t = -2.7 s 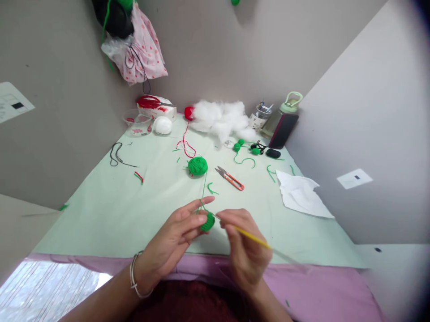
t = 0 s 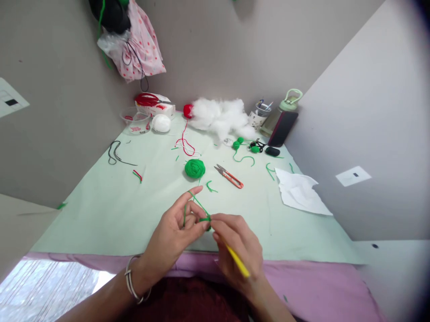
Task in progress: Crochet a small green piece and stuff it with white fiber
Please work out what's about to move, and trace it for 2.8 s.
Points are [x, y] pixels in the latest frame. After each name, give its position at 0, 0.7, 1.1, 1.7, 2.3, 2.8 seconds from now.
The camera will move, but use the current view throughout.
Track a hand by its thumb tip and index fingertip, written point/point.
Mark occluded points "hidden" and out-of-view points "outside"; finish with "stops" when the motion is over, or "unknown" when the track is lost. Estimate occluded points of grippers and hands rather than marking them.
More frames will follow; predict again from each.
yellow-handled crochet hook: [236, 260] [221, 261] [245, 220] [268, 216] [246, 208] [230, 208]
small green crochet piece: [206, 222] [207, 219] [212, 227] [266, 236] [245, 226] [229, 223]
green yarn ball: [195, 169] [195, 169] [195, 169] [195, 169] [171, 197] [173, 198]
left hand: [212, 219]/[203, 188] [213, 216]/[212, 194] [214, 221]/[217, 204] unknown
right hand: [217, 235]/[205, 223] [215, 232]/[209, 221] [227, 215]/[219, 216] [270, 212]/[265, 224] [244, 208]/[237, 217] [229, 205]/[222, 214]

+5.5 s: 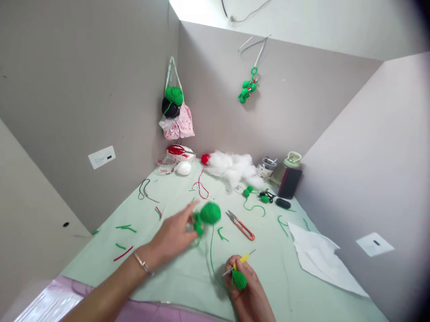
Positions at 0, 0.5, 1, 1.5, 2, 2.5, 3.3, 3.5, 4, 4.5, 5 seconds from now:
yellow-handled crochet hook: [241, 261] [244, 267] [249, 271] [256, 276] [252, 288] [258, 266] [259, 278] [238, 313] [256, 262] [241, 313] [263, 291]
small green crochet piece: [239, 280] [239, 286] [231, 282] [222, 277] [223, 286] [217, 274] [218, 269] [213, 264] [219, 268] [216, 263] [220, 264]
green yarn ball: [210, 213] [195, 167] stops
left hand: [195, 238]/[205, 219] [206, 260]/[215, 246] [198, 242]/[208, 304] [224, 274]/[228, 248] [224, 285]/[219, 236] [219, 274]/[219, 236] [223, 263]/[223, 237] [224, 261]/[222, 236] [218, 257]/[224, 242] [223, 265]/[219, 238] [226, 264]/[223, 236]

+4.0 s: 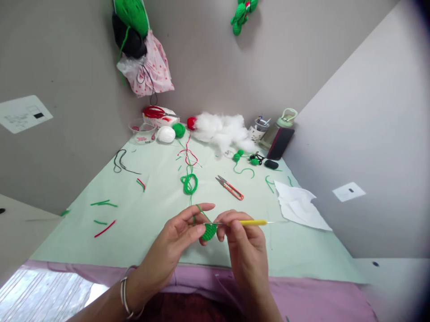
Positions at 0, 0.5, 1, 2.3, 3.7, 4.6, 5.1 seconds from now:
yellow-handled crochet hook: [249, 223] [233, 270] [255, 248] [268, 244] [226, 275] [240, 266] [248, 237]
left hand: [207, 221]/[214, 206] [213, 228]/[209, 202] [216, 228]/[212, 200] [208, 229]/[209, 206] [211, 224]/[214, 207] [208, 229]/[209, 204] [213, 230]/[214, 205]
right hand: [231, 218]/[221, 223] [217, 240]/[205, 234] [222, 232]/[212, 228] [241, 237]/[227, 240] [216, 237]/[206, 230] [217, 239]/[207, 232] [225, 230]/[215, 230]

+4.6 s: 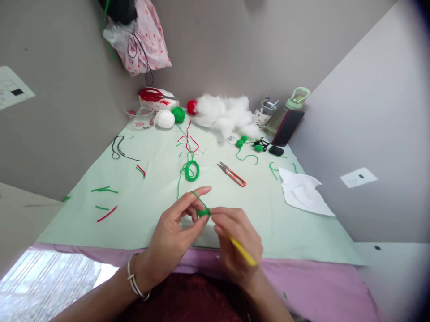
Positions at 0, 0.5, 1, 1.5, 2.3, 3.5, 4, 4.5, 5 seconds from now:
yellow-handled crochet hook: [243, 251] [252, 223] [253, 222] [258, 213] [228, 262] [252, 204] [224, 261] [243, 241] [254, 210]
small green crochet piece: [204, 213] [209, 220] [208, 219] [206, 214] [211, 214] [209, 215] [210, 214] [207, 210] [211, 215]
left hand: [210, 215]/[210, 190] [215, 216]/[216, 191] [214, 214]/[215, 190] [211, 206]/[215, 191] [213, 212]/[211, 190] [211, 212]/[212, 190] [215, 214]/[211, 186] [216, 211]/[214, 187] [213, 210]/[217, 193]
right hand: [219, 224]/[208, 218] [228, 216]/[217, 216] [229, 213]/[219, 214] [233, 208]/[224, 209] [218, 228]/[207, 219] [239, 201]/[228, 207] [221, 225]/[208, 218] [222, 218]/[211, 213] [232, 204]/[222, 207]

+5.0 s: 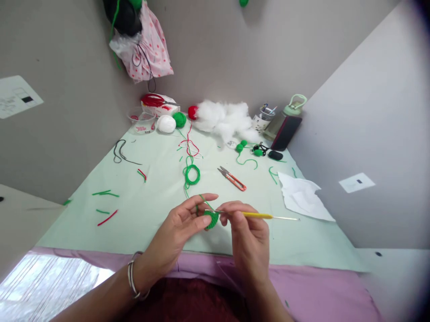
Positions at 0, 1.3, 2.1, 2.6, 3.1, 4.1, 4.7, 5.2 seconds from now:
yellow-handled crochet hook: [253, 215] [270, 222] [253, 264] [272, 255] [274, 246] [258, 213] [263, 245] [234, 260]
left hand: [214, 214]/[217, 197] [213, 208]/[216, 194] [209, 213]/[207, 190] [212, 216]/[207, 190] [218, 216]/[218, 197] stops
right hand: [232, 209]/[222, 211] [241, 216]/[229, 213] [226, 234]/[214, 229] [233, 233]/[221, 230] [239, 230]/[228, 223] [240, 209]/[230, 211] [232, 226]/[222, 219] [223, 226]/[213, 218]

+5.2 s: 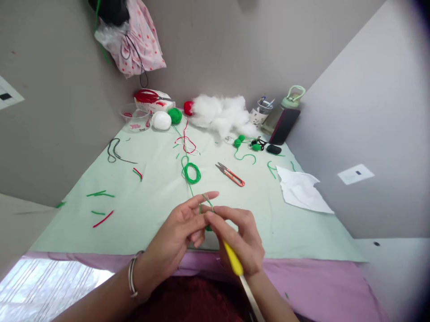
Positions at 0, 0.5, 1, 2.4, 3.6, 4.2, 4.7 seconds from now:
yellow-handled crochet hook: [233, 259] [257, 206] [266, 249] [270, 227] [233, 259] [247, 211] [244, 222]
small green crochet piece: [208, 222] [214, 216] [205, 212] [207, 217] [204, 212] [203, 219] [209, 228]
left hand: [215, 209]/[217, 192] [213, 210]/[217, 195] [208, 212]/[209, 195] [210, 215]/[209, 193] [217, 212]/[212, 185] [203, 209]/[209, 193] [211, 223]/[210, 191]
right hand: [222, 224]/[211, 216] [240, 204]/[228, 206] [231, 227]/[219, 224] [239, 220]/[225, 221] [221, 224]/[209, 216] [228, 208]/[216, 211] [218, 218]/[211, 217]

